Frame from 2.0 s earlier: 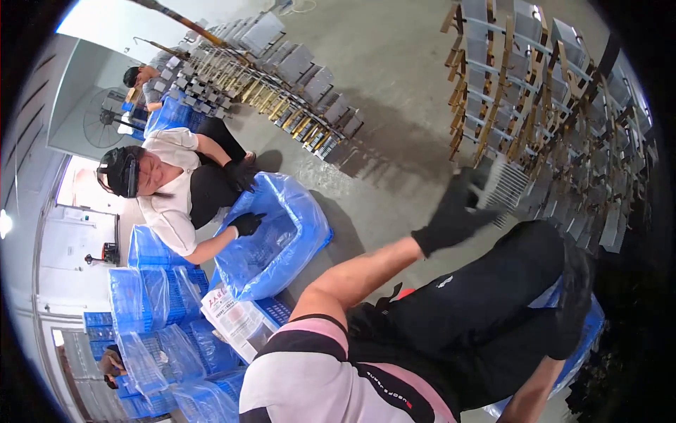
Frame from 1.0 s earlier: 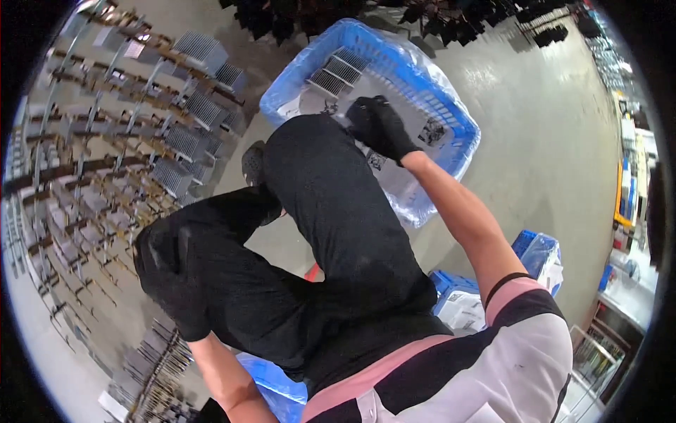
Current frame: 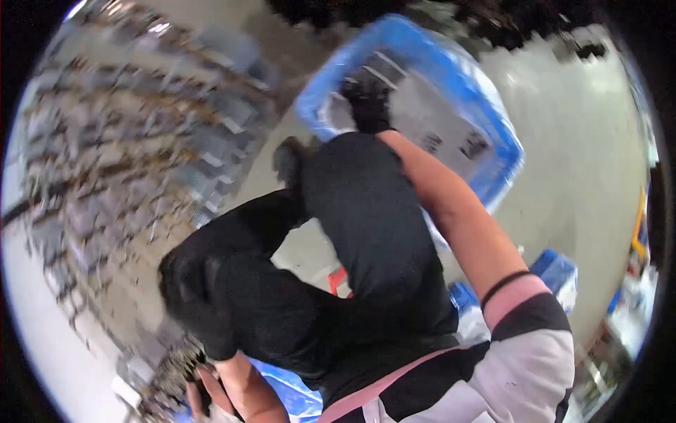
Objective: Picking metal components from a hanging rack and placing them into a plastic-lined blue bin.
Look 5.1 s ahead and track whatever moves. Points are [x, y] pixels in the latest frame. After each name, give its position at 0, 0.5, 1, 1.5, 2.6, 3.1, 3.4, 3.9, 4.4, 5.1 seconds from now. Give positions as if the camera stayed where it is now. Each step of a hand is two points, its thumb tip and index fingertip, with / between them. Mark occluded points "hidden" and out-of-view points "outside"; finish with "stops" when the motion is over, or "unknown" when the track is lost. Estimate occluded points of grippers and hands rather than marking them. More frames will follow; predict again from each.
finned aluminum heat sink: [199, 172] [199, 172] [212, 158] [198, 180] [365, 110] [342, 112] [342, 112] stops
left hand: [210, 263]/[191, 253] [212, 236]/[215, 239] [228, 155]/[216, 158] [209, 185]/[213, 194] [209, 249]/[181, 243] [206, 245]/[186, 236] [208, 241]/[189, 232] [196, 259]/[195, 254] [216, 215]/[214, 223] [213, 197]/[202, 208]
right hand: [352, 97]/[348, 83] [365, 95]/[353, 76] [302, 166]/[284, 138] [291, 173]/[271, 145] [360, 129]/[364, 96] [336, 131]/[337, 102] [339, 127]/[338, 103] [369, 89]/[362, 74] [283, 212]/[261, 194] [314, 161]/[286, 151]

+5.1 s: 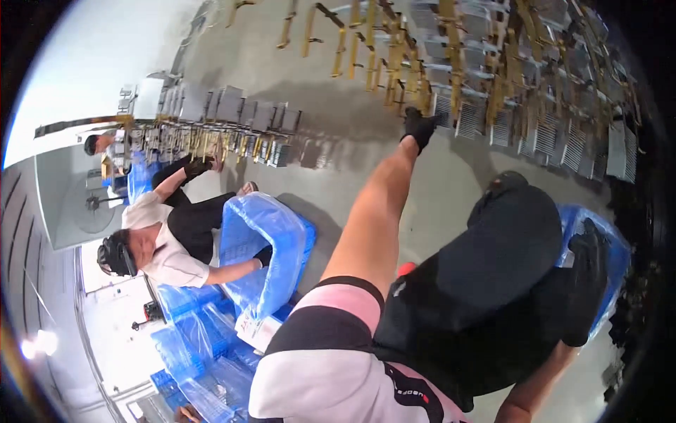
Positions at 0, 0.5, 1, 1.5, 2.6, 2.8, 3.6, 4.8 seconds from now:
finned aluminum heat sink: [440, 109] [429, 171] [595, 249] [624, 310] [588, 277] [588, 271] hidden hidden
finned aluminum heat sink: [468, 119] [468, 119] [468, 119] [468, 119] [468, 119] [468, 119] [468, 119] [481, 129]
left hand: [440, 116]/[417, 105] [430, 174]/[411, 167] [546, 311]/[557, 269] [547, 269]/[567, 245] [548, 216]/[547, 189] [539, 205]/[540, 181] [452, 160]/[439, 152] [472, 133]/[452, 123]
right hand: [578, 264]/[579, 237] [589, 259]/[601, 231] [580, 292]/[606, 259] [607, 333]/[616, 329] [581, 278]/[594, 275] [581, 273]/[591, 270] [603, 281]/[612, 259] [573, 253]/[574, 235]

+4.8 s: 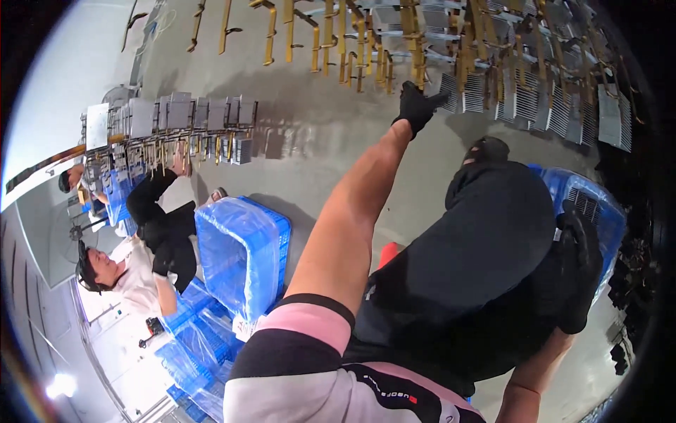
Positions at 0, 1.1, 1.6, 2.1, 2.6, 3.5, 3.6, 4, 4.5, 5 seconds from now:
finned aluminum heat sink: [448, 93] [621, 331] [576, 303] [573, 234] hidden hidden hidden hidden hidden hidden
finned aluminum heat sink: [526, 103] hidden hidden hidden hidden [517, 93] [522, 96] [518, 92] [516, 93] [534, 108]
left hand: [438, 98]/[416, 90] [550, 347]/[584, 321] [516, 247]/[541, 229] [508, 229]/[523, 206] [511, 244]/[533, 221] [514, 107]/[495, 92] [521, 104]/[501, 93] [514, 97]/[486, 89] [502, 92]/[482, 87] [520, 108]/[504, 99]
right hand: [567, 233]/[567, 211] [607, 324]/[619, 315] [565, 297]/[577, 295] [563, 243]/[577, 232] [568, 235]/[578, 226] [594, 273]/[603, 243] [578, 262]/[585, 234] [578, 253]/[590, 221] [581, 249]/[593, 220] [584, 252]/[599, 225]

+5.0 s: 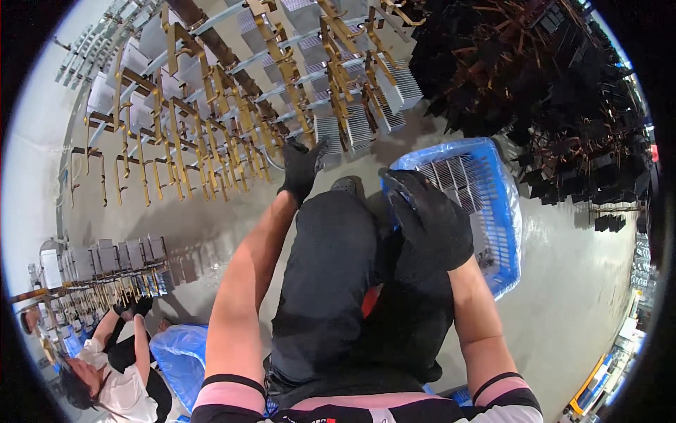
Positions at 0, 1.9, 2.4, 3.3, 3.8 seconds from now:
finned aluminum heat sink: [328, 135] [443, 203] [449, 203] [462, 202] [462, 202]
finned aluminum heat sink: [401, 89] [401, 89] [378, 77] stops
left hand: [322, 143]/[311, 145] [393, 181]/[386, 166] [368, 83]/[368, 78] [378, 88]/[375, 91] [367, 91]/[367, 91]
right hand: [396, 199]/[389, 171] [434, 202]/[445, 185] [372, 101]/[388, 69] [377, 99]/[381, 65] [379, 95]/[382, 71]

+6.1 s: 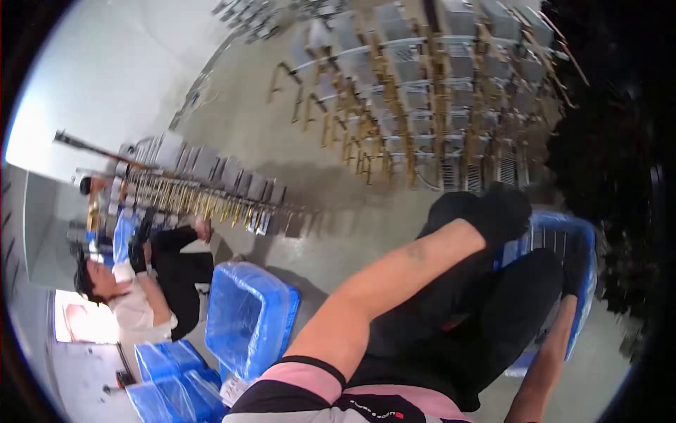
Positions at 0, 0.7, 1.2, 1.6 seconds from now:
left hand: [517, 226]/[515, 220] [522, 203]/[523, 191] [490, 161]/[481, 154] [486, 202]/[478, 188]
right hand: [562, 245]/[567, 236] [566, 221]/[570, 207] [550, 201]/[550, 182] [540, 210]/[537, 196]

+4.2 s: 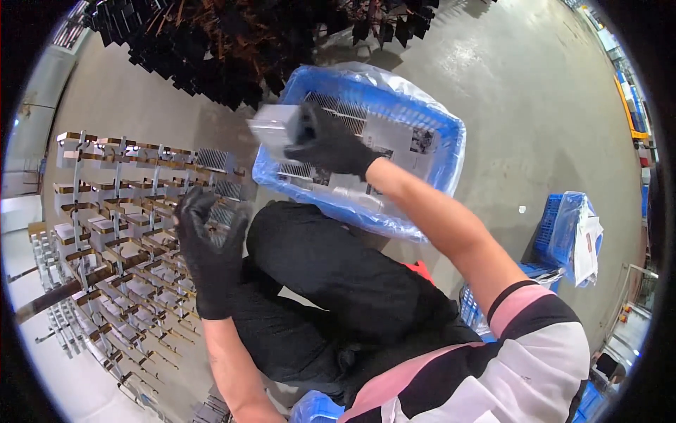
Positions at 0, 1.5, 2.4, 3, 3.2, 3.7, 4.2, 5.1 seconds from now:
finned aluminum heat sink: [278, 129] hidden hidden hidden hidden hidden [328, 174] [328, 174]
finned aluminum heat sink: [177, 272] [177, 272] [203, 242] [203, 292] [163, 361] [152, 383] [378, 117] [385, 115]
left hand: [239, 215]/[212, 200] [242, 291]/[249, 296] [244, 229]/[231, 237] [252, 275]/[256, 279] [229, 317]/[234, 325] [254, 295]/[223, 313] [213, 282]/[186, 277] [218, 279]/[200, 275]
right hand: [284, 156]/[294, 114] [249, 191]/[237, 180] [241, 223]/[223, 215] [230, 236]/[214, 215] [221, 253]/[203, 226] [234, 306]/[227, 211] [384, 138]/[392, 104] [386, 126]/[377, 111]

